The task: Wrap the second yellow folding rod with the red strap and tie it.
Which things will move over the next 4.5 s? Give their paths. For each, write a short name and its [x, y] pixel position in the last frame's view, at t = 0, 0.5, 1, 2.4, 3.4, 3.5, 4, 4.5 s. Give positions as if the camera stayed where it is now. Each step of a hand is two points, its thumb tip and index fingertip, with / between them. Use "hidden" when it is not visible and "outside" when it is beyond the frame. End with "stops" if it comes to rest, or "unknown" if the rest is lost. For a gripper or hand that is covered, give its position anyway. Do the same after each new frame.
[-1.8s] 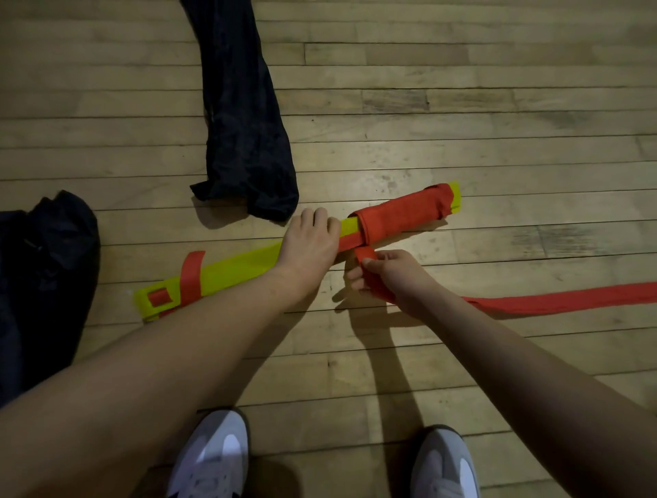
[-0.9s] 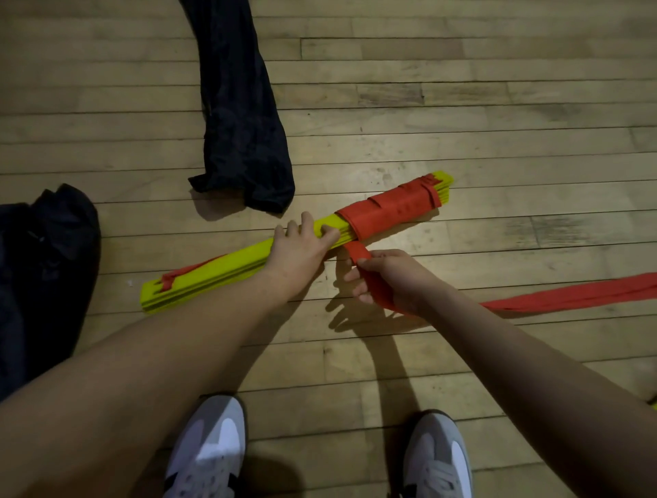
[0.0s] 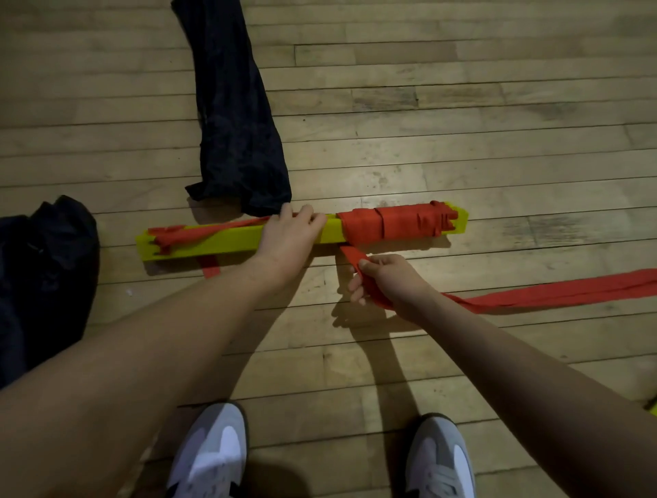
yellow folding rod bundle: [305, 231] [304, 267] [302, 267] [303, 242] [304, 256] [300, 246] [299, 255] [298, 249]
red strap: [374, 285] [375, 309] [372, 308] [374, 301] [373, 312] [373, 308] [376, 300] [369, 286]
left hand: [299, 238]/[318, 209] [319, 275]/[326, 235] [321, 271]/[314, 246] [303, 244]/[311, 219] [305, 263]/[315, 231] [305, 250]/[312, 220] [311, 264]/[319, 229] [310, 244]/[308, 223]
right hand: [360, 261]/[351, 272] [355, 295]/[346, 298] [358, 298]/[343, 295] [357, 285]/[348, 285] [354, 301]/[344, 294] [356, 296]/[346, 292] [354, 286]/[350, 287] [351, 267]/[349, 274]

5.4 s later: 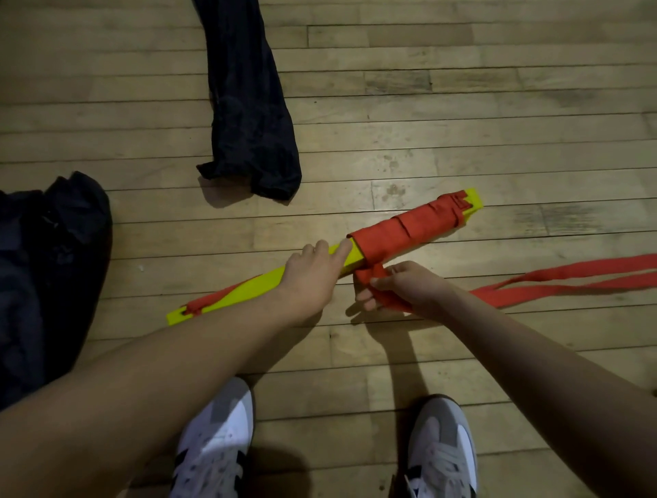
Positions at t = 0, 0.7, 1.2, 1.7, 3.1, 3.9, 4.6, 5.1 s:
yellow folding rod bundle: [328, 260] [323, 232] [319, 240] [314, 240] [323, 257] [315, 253] [311, 229] [316, 256]
red strap: [382, 294] [374, 270] [375, 285] [375, 286] [369, 300] [370, 313] [363, 290] [366, 309]
left hand: [323, 270]/[342, 233] [333, 247]/[337, 219] [309, 248]/[321, 221] [319, 254]/[325, 233] [314, 266]/[320, 240] [299, 267]/[308, 239] [294, 236]/[295, 201] [296, 270]/[301, 233]
right hand: [369, 282]/[362, 286] [361, 250]/[348, 255] [358, 275]/[347, 273] [352, 263]/[337, 263] [352, 285]/[339, 283] [343, 300]/[335, 292] [345, 291]/[342, 284] [346, 304]/[345, 303]

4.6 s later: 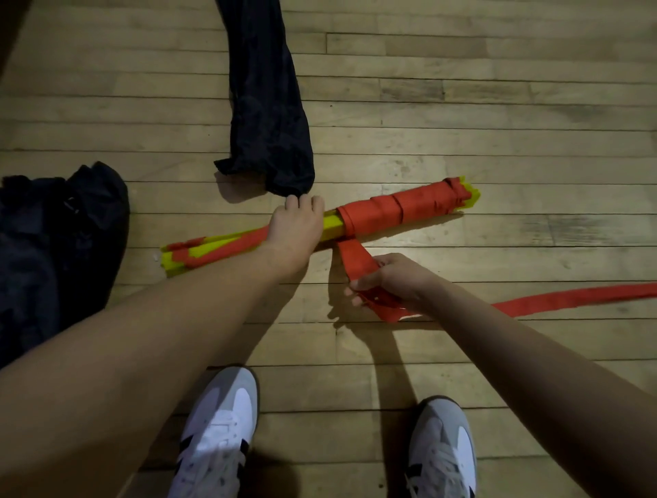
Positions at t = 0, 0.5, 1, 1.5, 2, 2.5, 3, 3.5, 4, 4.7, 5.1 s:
yellow folding rod bundle: [322, 227] [326, 253] [320, 220] [336, 241] [333, 227] [339, 247] [342, 233] [346, 256] [332, 235] [337, 246] [343, 260]
red strap: [372, 287] [373, 307] [369, 274] [374, 290] [370, 292] [373, 303] [372, 290] [377, 304] [368, 292] [378, 298] [378, 310]
left hand: [305, 233]/[308, 199] [305, 266]/[312, 231] [304, 235]/[303, 202] [318, 282]/[318, 235] [296, 250]/[311, 216] [308, 265]/[320, 239] [308, 234]/[317, 206] [313, 272]/[323, 238] [312, 245]/[312, 225] [305, 248]/[313, 216] [318, 270]/[319, 242]
right hand: [354, 288]/[351, 281] [354, 301]/[353, 299] [352, 266]/[351, 265] [353, 294]/[352, 277] [351, 289]/[348, 278] [354, 310]/[353, 295] [355, 288]/[353, 279] [356, 303]/[353, 295] [348, 296]/[347, 290] [358, 290]/[355, 288] [352, 302]/[346, 305]

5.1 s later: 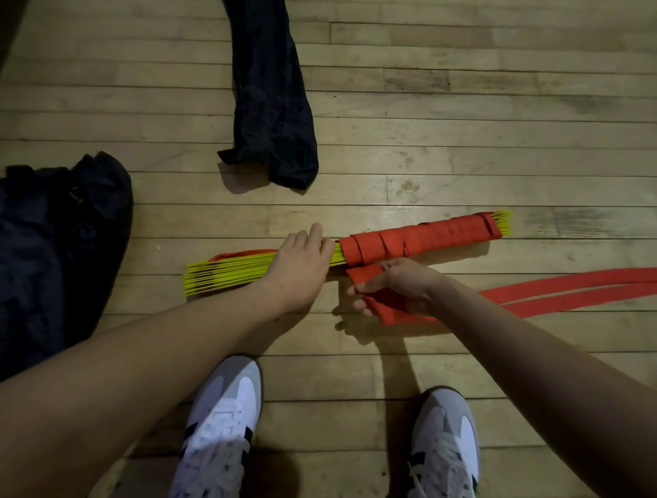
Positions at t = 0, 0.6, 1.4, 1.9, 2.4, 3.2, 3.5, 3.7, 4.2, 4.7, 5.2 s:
yellow folding rod bundle: [347, 251] [342, 228] [344, 236] [354, 249] [351, 236] [355, 244] [357, 249] [348, 221] [355, 234] [352, 222] [359, 244]
red strap: [382, 300] [380, 292] [384, 289] [386, 289] [384, 282] [384, 281] [386, 286] [383, 277] [378, 279] [381, 284] [384, 292]
left hand: [322, 261]/[323, 233] [316, 231]/[322, 219] [313, 248]/[325, 206] [333, 263]/[333, 237] [323, 251]/[331, 220] [339, 265]/[343, 241] [327, 273]/[344, 236] [314, 239]/[328, 191] [322, 258]/[338, 225] [310, 240]/[322, 215] [317, 259]/[335, 230]
right hand: [357, 292]/[350, 295] [354, 288]/[351, 282] [369, 265]/[357, 282] [375, 260]/[359, 271] [369, 252]/[360, 266] [372, 253]/[360, 265] [372, 265]/[362, 273] [365, 259]/[355, 266] [358, 256]/[348, 264] [360, 265]/[350, 264] [367, 270]/[356, 274]

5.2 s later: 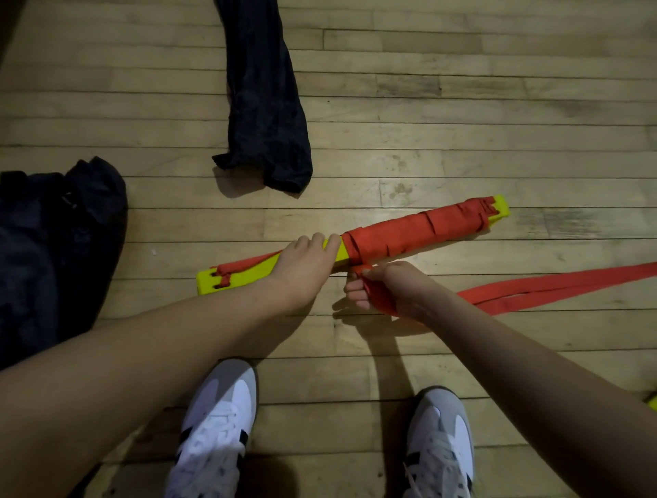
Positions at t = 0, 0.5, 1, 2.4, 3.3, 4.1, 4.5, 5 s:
yellow folding rod bundle: [353, 246] [346, 226] [348, 252] [350, 252] [348, 230] [354, 249] [350, 240] [352, 252]
red strap: [378, 294] [374, 280] [370, 298] [373, 296] [371, 278] [372, 291] [371, 287] [373, 294]
left hand: [312, 262]/[329, 233] [308, 236]/[317, 207] [315, 272]/[328, 248] [332, 275]/[331, 237] [315, 240]/[318, 205] [329, 272]/[331, 225] [327, 250]/[326, 218] [329, 263]/[321, 223]

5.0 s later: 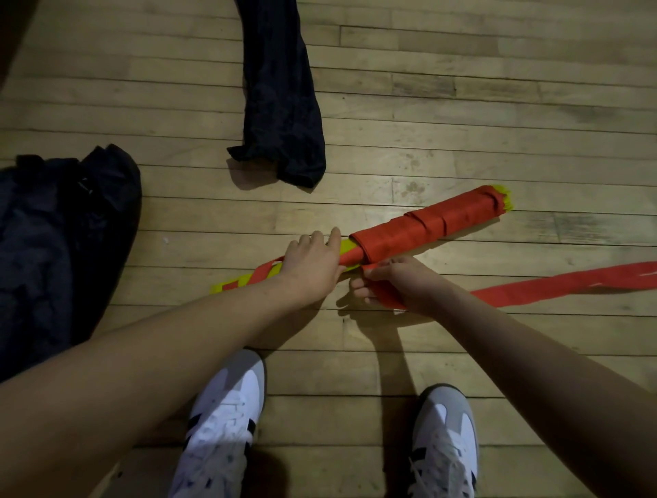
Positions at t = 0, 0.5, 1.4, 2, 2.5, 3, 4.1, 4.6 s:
yellow folding rod bundle: [363, 247] [352, 227] [357, 226] [371, 243] [367, 225] [373, 249] [361, 220] [364, 232]
red strap: [384, 290] [378, 273] [379, 277] [387, 288] [389, 295] [385, 297] [374, 277] [375, 288]
left hand: [341, 258]/[334, 218] [333, 251]/[320, 202] [328, 248]/[321, 221] [330, 270]/[338, 250] [315, 249]/[324, 218] [346, 264]/[339, 238] [322, 240]/[319, 211] [330, 253]/[330, 226]
right hand: [365, 275]/[353, 273] [357, 250]/[346, 259] [370, 262]/[363, 272] [370, 274]/[360, 277] [365, 286]/[358, 283] [362, 280]/[353, 283] [359, 257]/[352, 268] [359, 271]/[353, 276]

